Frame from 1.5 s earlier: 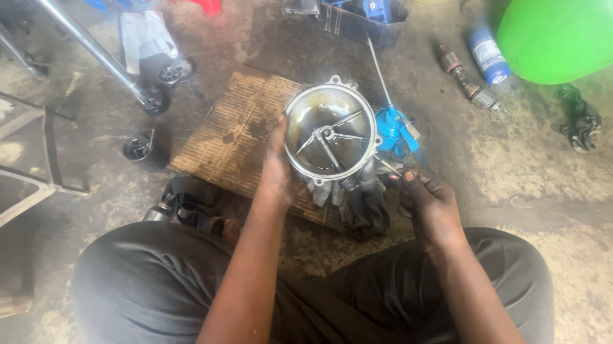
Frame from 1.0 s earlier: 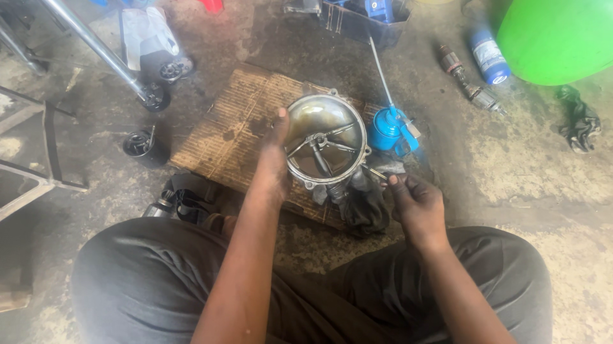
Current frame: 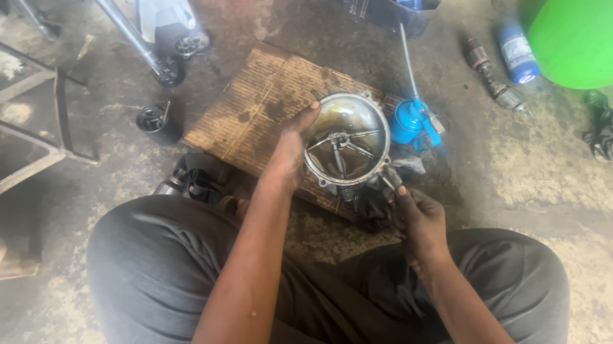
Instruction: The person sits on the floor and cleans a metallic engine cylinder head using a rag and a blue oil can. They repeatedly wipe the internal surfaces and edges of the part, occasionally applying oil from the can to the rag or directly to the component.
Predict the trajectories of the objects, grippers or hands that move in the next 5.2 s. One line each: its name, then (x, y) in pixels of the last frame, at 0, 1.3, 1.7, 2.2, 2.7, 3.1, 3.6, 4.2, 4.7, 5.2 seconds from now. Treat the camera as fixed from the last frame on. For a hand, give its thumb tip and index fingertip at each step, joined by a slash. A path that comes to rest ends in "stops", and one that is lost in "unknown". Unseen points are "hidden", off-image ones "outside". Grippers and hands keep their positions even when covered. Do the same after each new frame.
round metal engine housing: (346, 140) (358, 157) (370, 156) (355, 139) (370, 158) (367, 160) (368, 158) (365, 139) (358, 134) (356, 132)
small thin metal wrench: (388, 182) hidden (158, 96) stops
left hand: (315, 102)/(331, 111) (328, 137)/(345, 151) (344, 135)/(351, 142) (320, 118)/(343, 122) (335, 125)/(351, 140) (333, 146)/(351, 146) (328, 141)/(347, 149) (328, 123)/(327, 128) (320, 121)/(326, 122) (317, 118)/(316, 120)
right hand: (401, 189)/(392, 201) (161, 138)/(155, 128) (155, 95)/(156, 96) (445, 112)/(434, 110) (401, 126)/(375, 137) (402, 133)/(381, 136) (403, 129)/(387, 130) (350, 178)/(340, 159) (347, 175)/(342, 141) (367, 164)/(367, 141)

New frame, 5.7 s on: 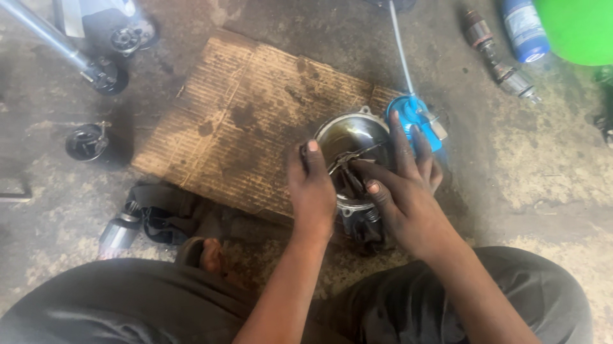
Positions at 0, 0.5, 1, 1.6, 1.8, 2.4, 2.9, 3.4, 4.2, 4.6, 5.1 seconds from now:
round metal engine housing: (353, 161) (346, 157) (347, 161) (340, 158) (341, 161) (344, 161) (347, 162) (338, 155) (335, 156) (341, 162) (339, 161)
left hand: (311, 145)/(318, 143) (300, 146)/(315, 145) (304, 145)/(315, 145) (299, 141)/(308, 141) (300, 141)/(310, 141) (298, 144)/(310, 145) (303, 145)/(309, 143) (293, 140)/(307, 146) (285, 138)/(291, 137) (296, 142)/(295, 138) (293, 146)/(302, 145)
right hand: (367, 186)/(358, 165) (367, 203)/(361, 174) (361, 187)/(350, 164) (357, 214)/(354, 174) (362, 207)/(353, 174) (355, 216)/(353, 177) (353, 205)/(348, 165) (355, 220)/(353, 172) (352, 215)/(355, 175) (342, 206)/(344, 170) (349, 213)/(349, 179)

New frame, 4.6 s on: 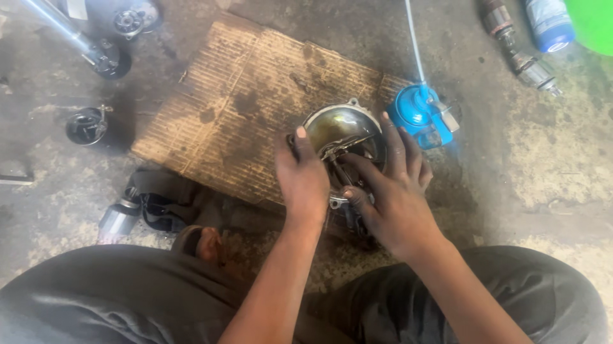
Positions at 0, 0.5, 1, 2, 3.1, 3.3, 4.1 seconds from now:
round metal engine housing: (344, 151) (342, 150) (344, 154) (346, 154) (339, 148) (345, 135) (334, 153)
left hand: (299, 129)/(299, 126) (296, 134)/(306, 134) (305, 134)/(312, 137) (305, 138)/(296, 138) (291, 121)/(303, 124) (306, 118)/(311, 119) (303, 132)/(305, 141)
right hand: (344, 195)/(346, 158) (351, 202)/(351, 168) (339, 202)/(342, 150) (352, 198)/(346, 163) (365, 194)/(359, 162) (360, 188)/(362, 154) (405, 138)/(358, 156)

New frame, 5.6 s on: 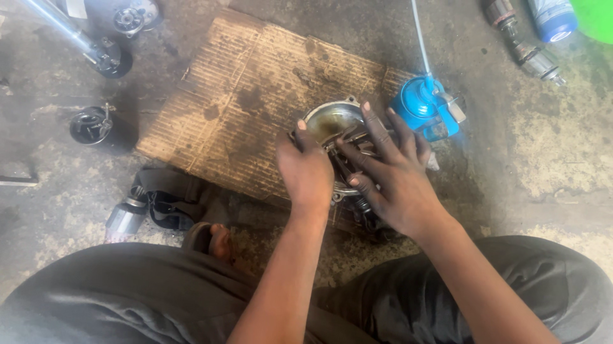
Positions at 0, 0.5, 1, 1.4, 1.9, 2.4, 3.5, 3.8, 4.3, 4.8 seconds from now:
round metal engine housing: (341, 143) (341, 140) (343, 130) (344, 143) (353, 142) (350, 146) (357, 146) (358, 149) (359, 147) (363, 109)
left hand: (299, 122)/(301, 127) (299, 116)/(304, 126) (312, 114)/(306, 120) (313, 123)/(312, 133) (324, 126)/(318, 133) (321, 125)/(320, 131) (317, 120)/(322, 133) (316, 125)/(325, 133) (321, 127)/(331, 130) (304, 92)/(304, 93)
right hand: (350, 178)/(339, 146) (396, 160)/(367, 152) (377, 160)/(358, 158) (385, 148)/(357, 171) (361, 149)/(354, 143) (367, 152)/(356, 145) (411, 130)/(407, 102) (389, 135)/(415, 86) (365, 150)/(367, 122) (610, 102)/(515, 88)

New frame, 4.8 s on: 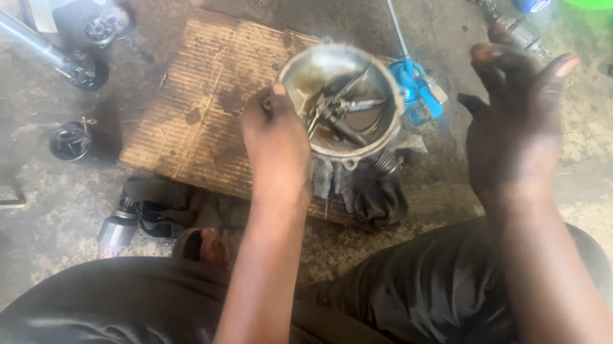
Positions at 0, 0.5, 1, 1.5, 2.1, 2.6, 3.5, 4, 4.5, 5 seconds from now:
round metal engine housing: (339, 102) (358, 91) (318, 121) (319, 123) (318, 126) (370, 167) (402, 172) (383, 159) (384, 140) (359, 154)
dirty grey rag: (372, 191) (372, 191) (372, 191) (363, 195) (368, 206) stops
left hand: (275, 90)/(278, 91) (278, 68)/(278, 72) (253, 98)/(260, 97) (256, 106)/(267, 103) (262, 104)/(260, 106) (323, 137)/(326, 143) (356, 135)/(363, 132) (328, 112)/(360, 122) (374, 111)/(374, 96) (342, 95)/(348, 110)
right hand: (582, 76)/(488, 69) (517, 67)/(436, 73) (393, 148)/(392, 102) (370, 190)/(373, 175) (426, 166)/(428, 133) (428, 120)/(399, 126) (441, 111)/(424, 111) (427, 135)/(421, 104) (438, 114)/(426, 87) (394, 114)/(379, 110)

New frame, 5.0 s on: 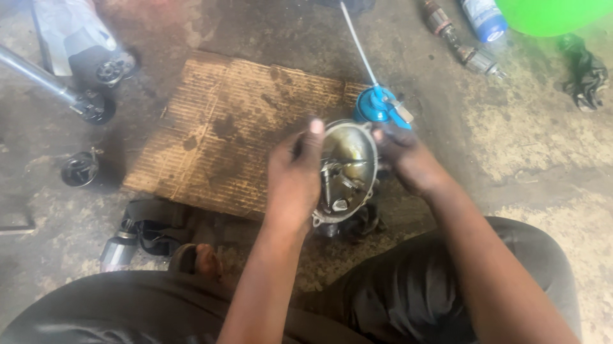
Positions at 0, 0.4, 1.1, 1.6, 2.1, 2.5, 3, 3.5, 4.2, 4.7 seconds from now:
round metal engine housing: (342, 173) (340, 189) (323, 178) (322, 187) (324, 172) (336, 152) (358, 130) (392, 124) (379, 113) (318, 149)
dirty grey rag: (356, 222) (353, 241) (329, 240) (320, 239) (317, 238) (324, 227) (328, 215) (381, 196) (371, 201) (296, 212)
left hand: (316, 121)/(326, 133) (295, 135)/(307, 148) (275, 152)/(295, 145) (260, 147)/(279, 145) (286, 119)/(290, 125) (309, 119)/(306, 110) (361, 160)/(342, 84) (389, 197)/(406, 105) (342, 165)/(343, 107) (289, 122)/(271, 104)
right hand: (375, 133)/(362, 129) (354, 151)/(341, 153) (350, 154)/(335, 158) (349, 171)/(343, 191) (346, 157)/(327, 170) (355, 141)/(329, 149) (380, 131)/(349, 128) (406, 98)/(374, 98) (429, 93)/(392, 94) (355, 157)/(329, 162)

